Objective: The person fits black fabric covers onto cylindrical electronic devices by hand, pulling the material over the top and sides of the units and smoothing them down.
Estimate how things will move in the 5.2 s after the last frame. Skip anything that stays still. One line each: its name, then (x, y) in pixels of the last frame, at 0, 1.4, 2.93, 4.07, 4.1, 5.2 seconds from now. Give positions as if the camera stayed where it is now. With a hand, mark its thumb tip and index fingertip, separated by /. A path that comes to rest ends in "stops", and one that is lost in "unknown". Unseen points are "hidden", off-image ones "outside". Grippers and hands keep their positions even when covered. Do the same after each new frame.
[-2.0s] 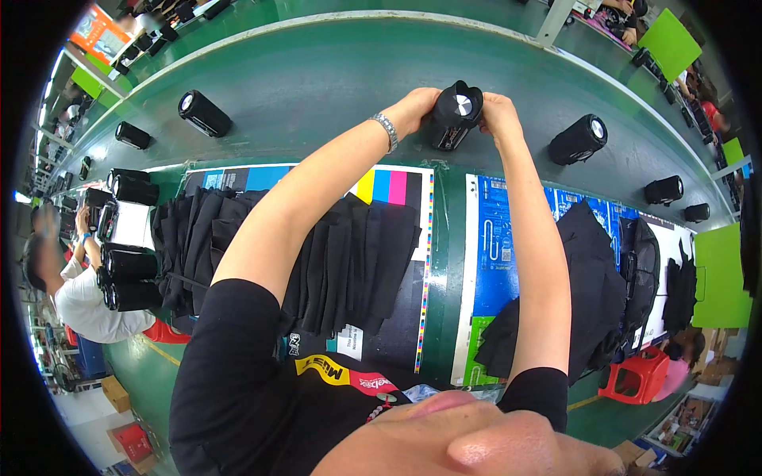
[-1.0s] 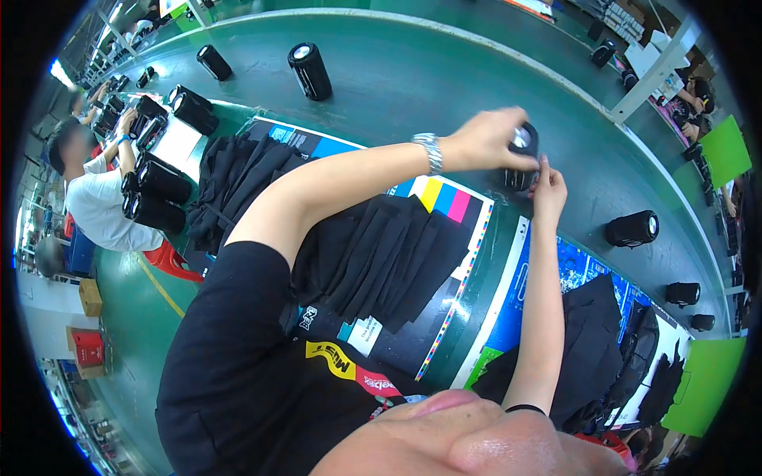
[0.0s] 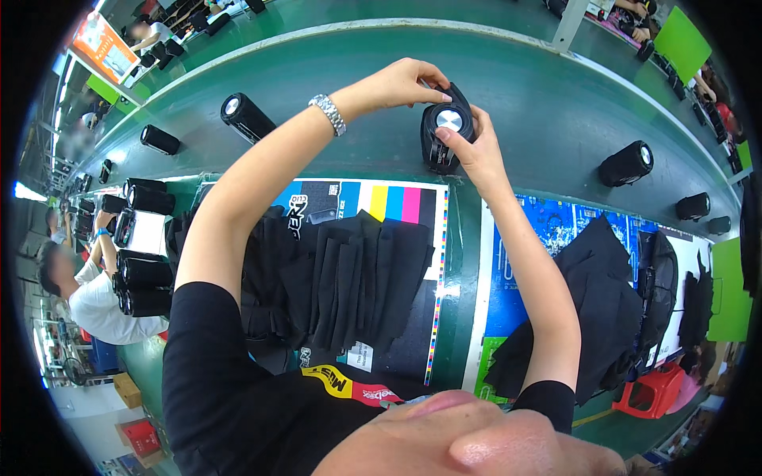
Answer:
black cylindrical speaker: (445, 137) (492, 138) (521, 153) (594, 185) stops
black fabric cover: (445, 140) (492, 137) (517, 157) (591, 186) stops
black fabric cover: hidden hidden hidden (338, 200) (343, 207) (369, 287)
left hand: (446, 95)/(447, 89) (455, 64)/(493, 85) (415, 268)/(386, 234) (304, 205)/(309, 191) (303, 206)/(308, 191) (359, 279)/(364, 258)
right hand: (436, 128)/(463, 105) (548, 87)/(509, 88) (510, 124)/(550, 119) (407, 248)/(407, 230) (408, 249)/(407, 231) (396, 269)/(396, 252)

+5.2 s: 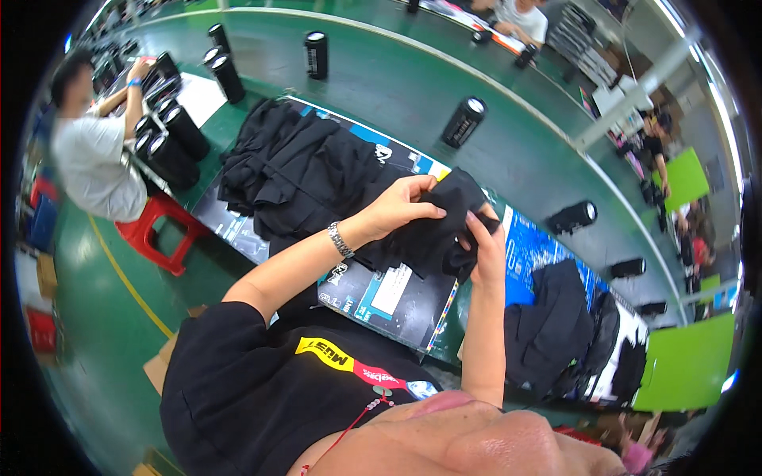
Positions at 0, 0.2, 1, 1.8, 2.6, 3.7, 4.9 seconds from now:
black cylindrical speaker: (463, 121) (463, 121) (463, 121) (463, 121) (518, 146) (538, 124) (543, 163)
black fabric cover: (438, 221) (428, 220) (470, 183) (504, 128) (505, 159) (518, 133) (530, 165)
black fabric cover: (467, 255) (462, 259) (491, 245) (509, 170) (508, 204) (505, 197) hidden
left hand: (438, 210)/(444, 199) (426, 170)/(444, 185) (450, 150)/(455, 164) (486, 115)/(486, 120) (501, 147)/(502, 150) (478, 79)/(498, 99) (536, 148)/(523, 146)
right hand: (467, 212)/(468, 202) (476, 204)/(474, 183) (493, 191)/(488, 184) (513, 129)/(510, 135) (513, 163)/(511, 172) (509, 149)/(527, 145) (516, 165)/(516, 170)

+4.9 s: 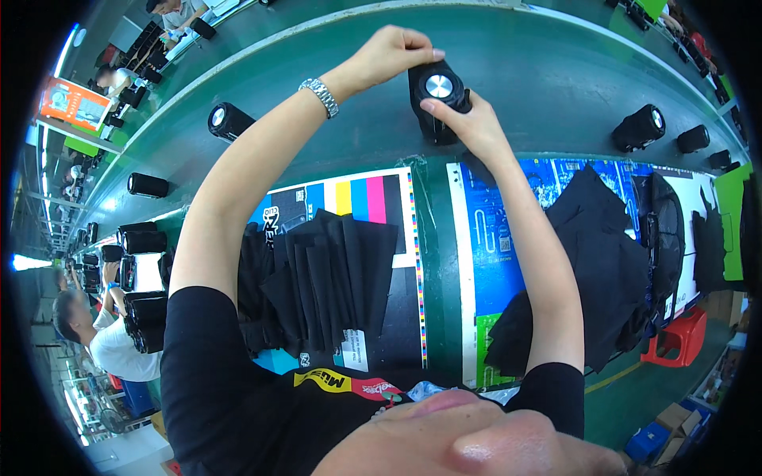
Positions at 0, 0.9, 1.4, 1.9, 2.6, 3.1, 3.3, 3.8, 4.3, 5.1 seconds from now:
black cylindrical speaker: (438, 104) (472, 101) (485, 107) (515, 111) (541, 128) stops
black fabric cover: (436, 104) (472, 94) (485, 113) (514, 121) (539, 131) stops
black fabric cover: hidden (497, 119) hidden hidden (594, 132) (355, 172) (349, 185) (358, 193) (331, 157) (378, 72)
left hand: (443, 59)/(428, 65) (436, 28)/(468, 46) (461, 49)/(500, 72) (496, 51)/(527, 82) (436, 55)/(448, 70) (335, 167)/(354, 164) (326, 168)/(342, 166) (319, 172)/(337, 165) (290, 152)/(307, 147) (353, 61)/(356, 66)
right hand: (426, 105)/(444, 100) (500, 41)/(491, 55) (507, 60)/(495, 62) (541, 72)/(523, 75) (635, 97)/(598, 82) (398, 119)/(352, 133) (366, 164)/(356, 157) (379, 164)/(361, 166) (353, 106)/(346, 115) (396, 59)/(393, 67)

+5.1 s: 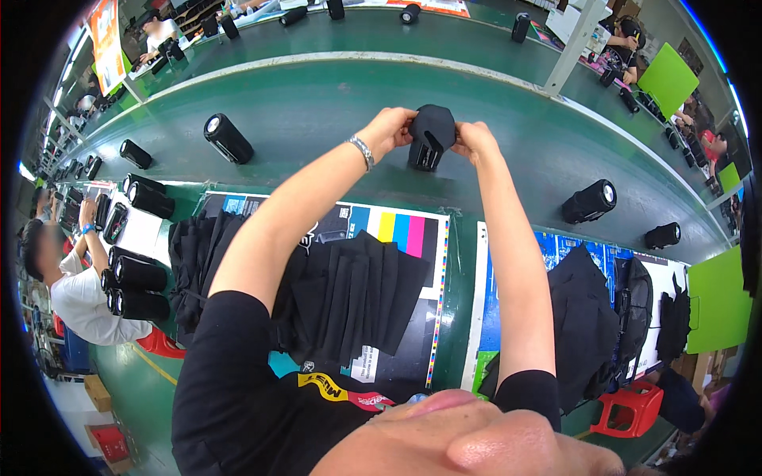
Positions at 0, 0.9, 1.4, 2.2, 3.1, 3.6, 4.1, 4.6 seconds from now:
black cylindrical speaker: (426, 148) (461, 150) (468, 147) (466, 153) (488, 179) (497, 186) (511, 188) (535, 190)
black fabric cover: (433, 126) (459, 153) (475, 154) (506, 164) (524, 184) (518, 190) (550, 192) (542, 191)
left hand: (417, 110)/(418, 114) (446, 152)/(455, 149) (447, 97)/(473, 119) (419, 116)/(424, 115) (469, 130)/(468, 129) (486, 149)/(474, 147) (516, 155)/(505, 145) (502, 121)/(524, 143)
right hand: (451, 121)/(446, 126) (482, 156)/(477, 166) (473, 151)/(475, 159) (431, 158)/(466, 133) (455, 170)/(479, 154) (457, 179)/(485, 163) (480, 162)/(489, 158) (551, 144)/(512, 139)

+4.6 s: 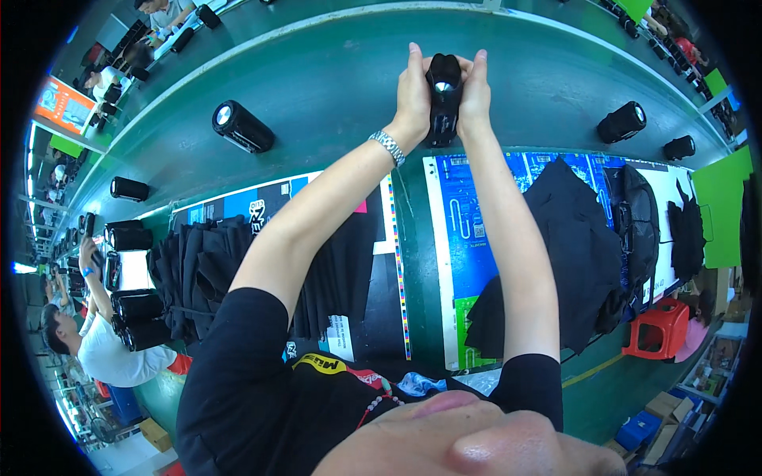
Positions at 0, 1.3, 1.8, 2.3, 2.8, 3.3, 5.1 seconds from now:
black cylindrical speaker: (443, 105) (571, 119) stops
black cylindrical speaker: (243, 126) (243, 126) (243, 126) (243, 126) (243, 126) (243, 126) (401, 100)
black fabric cover: (443, 102) (569, 121) stops
black fabric cover: hidden (345, 259) (316, 233) (322, 235) (327, 306) (294, 347) (411, 95)
black fabric cover: hidden hidden (371, 241) (374, 290) (372, 316) (329, 336) (461, 135)
left hand: (411, 44)/(450, 61) (354, 228)/(332, 216) (301, 212)/(309, 206) (307, 236)/(310, 222) (283, 249)/(307, 236) (284, 326)/(296, 315) (394, 75)/(403, 86)
right hand: (486, 54)/(441, 61) (472, 116)/(520, 112) (371, 215)/(372, 203) (347, 238)/(357, 220) (339, 276)/(333, 266) (301, 329)/(302, 323) (426, 85)/(426, 91)

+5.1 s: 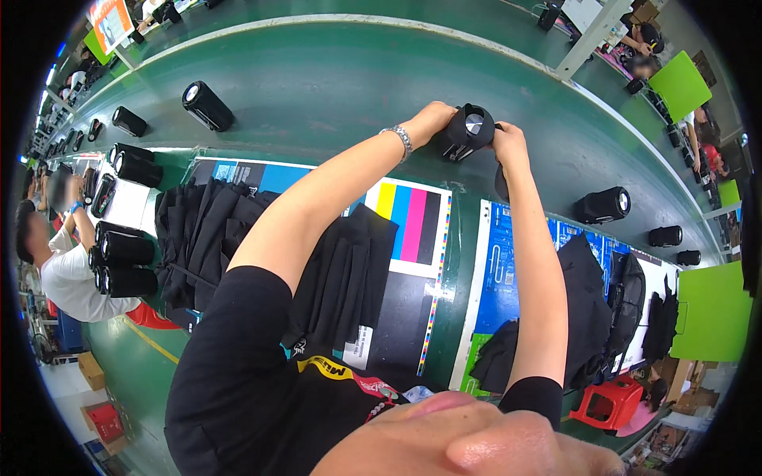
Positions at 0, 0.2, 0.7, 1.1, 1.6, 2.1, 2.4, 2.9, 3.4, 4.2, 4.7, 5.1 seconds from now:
black cylindrical speaker: (466, 134) (450, 122) (474, 133) (455, 111) (460, 126) (483, 139) (484, 143) (496, 145) (504, 149) (515, 261) stops
black fabric cover: (469, 131) (450, 126) (471, 139) (461, 114) (466, 122) (496, 133) (488, 134) (498, 144) (500, 154) (510, 264) stops
black fabric cover: (501, 182) (480, 180) (520, 194) (481, 197) (497, 198) (515, 198) (526, 199) (522, 113) (501, 179) (377, 170) (297, 223) (289, 214)
left hand: (462, 107)/(464, 119) (437, 115)/(438, 115) (457, 95)/(453, 89) (448, 94)/(440, 83) (448, 84)/(444, 72) (487, 106)/(479, 96) (473, 90)/(472, 83) (482, 85)/(505, 106) (479, 106)/(488, 126) (364, 156)/(379, 147) (285, 214)/(295, 203) (267, 203)/(267, 179)
right hand: (487, 127)/(483, 132) (474, 128)/(475, 128) (481, 142)/(487, 137) (489, 120)/(479, 131) (434, 138)/(476, 111) (459, 126)/(492, 120) (495, 153)/(500, 132) (515, 96)/(502, 105) (530, 123)/(516, 131) (405, 164)/(400, 154) (312, 206)/(328, 179) (283, 217)/(276, 208)

